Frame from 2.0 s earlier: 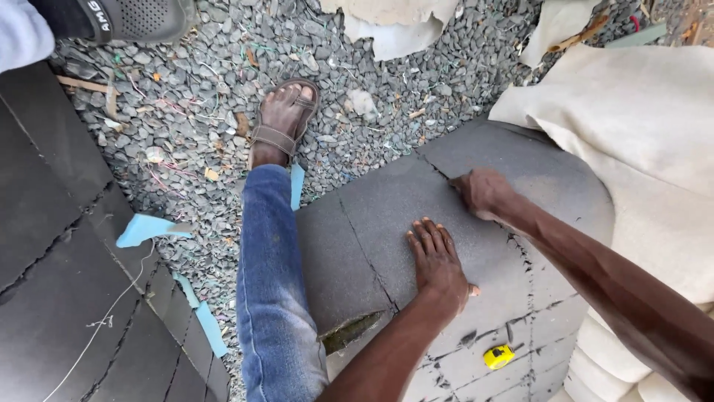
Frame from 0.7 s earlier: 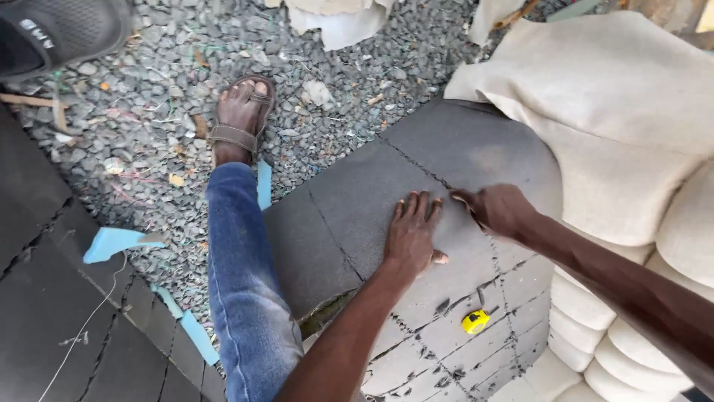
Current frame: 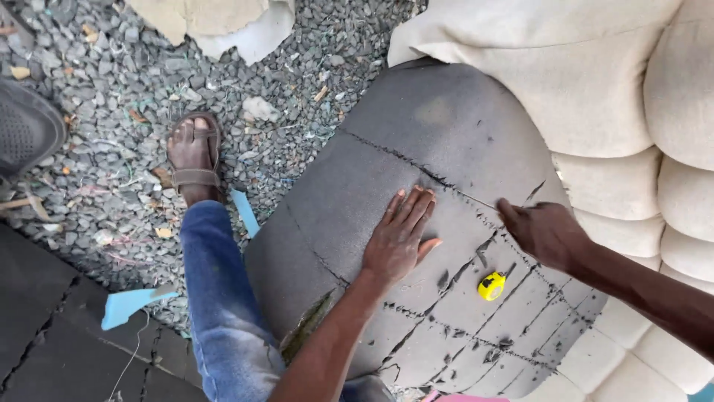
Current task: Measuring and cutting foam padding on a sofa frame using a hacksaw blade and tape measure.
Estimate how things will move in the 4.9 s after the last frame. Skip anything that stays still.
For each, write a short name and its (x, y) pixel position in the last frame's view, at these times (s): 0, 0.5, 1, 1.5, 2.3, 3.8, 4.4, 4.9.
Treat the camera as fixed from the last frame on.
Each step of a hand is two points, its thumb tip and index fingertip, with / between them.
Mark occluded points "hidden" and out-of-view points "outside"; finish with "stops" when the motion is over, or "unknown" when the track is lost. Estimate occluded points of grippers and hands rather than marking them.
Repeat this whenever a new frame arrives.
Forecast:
hacksaw blade with orange tip: (471, 199) (479, 210) (463, 203) (476, 215) (473, 219) (514, 254) (492, 197) (449, 104)
left hand: (444, 240)/(435, 196) (460, 249)/(468, 223) (455, 246)/(458, 218) (463, 251)/(463, 224) (473, 268)/(479, 241) (474, 268)/(473, 241) (442, 219)/(430, 187) (454, 215)/(421, 201)
right hand: (507, 221)/(512, 219) (513, 229)/(502, 218) (497, 231)/(484, 218) (506, 240)/(499, 233) (499, 244)/(487, 229) (548, 286)/(545, 277) (519, 242)/(519, 238) (466, 155)/(468, 160)

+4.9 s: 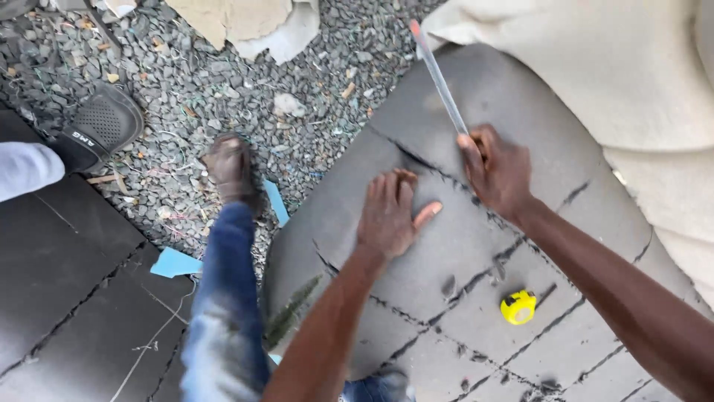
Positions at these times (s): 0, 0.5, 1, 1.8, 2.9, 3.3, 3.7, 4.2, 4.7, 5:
hacksaw blade with orange tip: (441, 84) (361, 111) (367, 117) (459, 173) (608, 319) outside outside outside outside outside
left hand: (444, 208)/(410, 191) (436, 201)/(417, 170) (442, 200)/(427, 163) (445, 209)/(428, 167) (427, 239)/(432, 207) outside outside outside outside outside
right hand: (460, 141)/(468, 148) (381, 118)/(374, 113) (381, 110)/(397, 121) (523, 223)/(493, 186) (639, 358)/(626, 354) outside outside outside outside outside

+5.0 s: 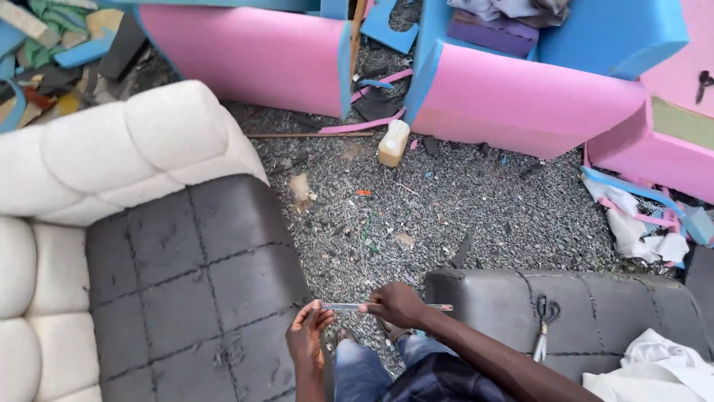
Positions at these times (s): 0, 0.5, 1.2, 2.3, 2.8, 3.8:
hacksaw blade with orange tip: (377, 307) (322, 283) (325, 203) (328, 239) (319, 240) (379, 161)
left hand: (317, 304)/(318, 303) (276, 290)/(274, 282) (241, 263)/(251, 263) (293, 257)/(304, 257) (296, 253)/(308, 251) (358, 155)/(354, 158)
right hand: (359, 308)/(379, 314) (341, 289)/(361, 307) (350, 244)/(348, 255) (340, 269)/(341, 288) (334, 267)/(340, 290) (478, 188)/(467, 191)

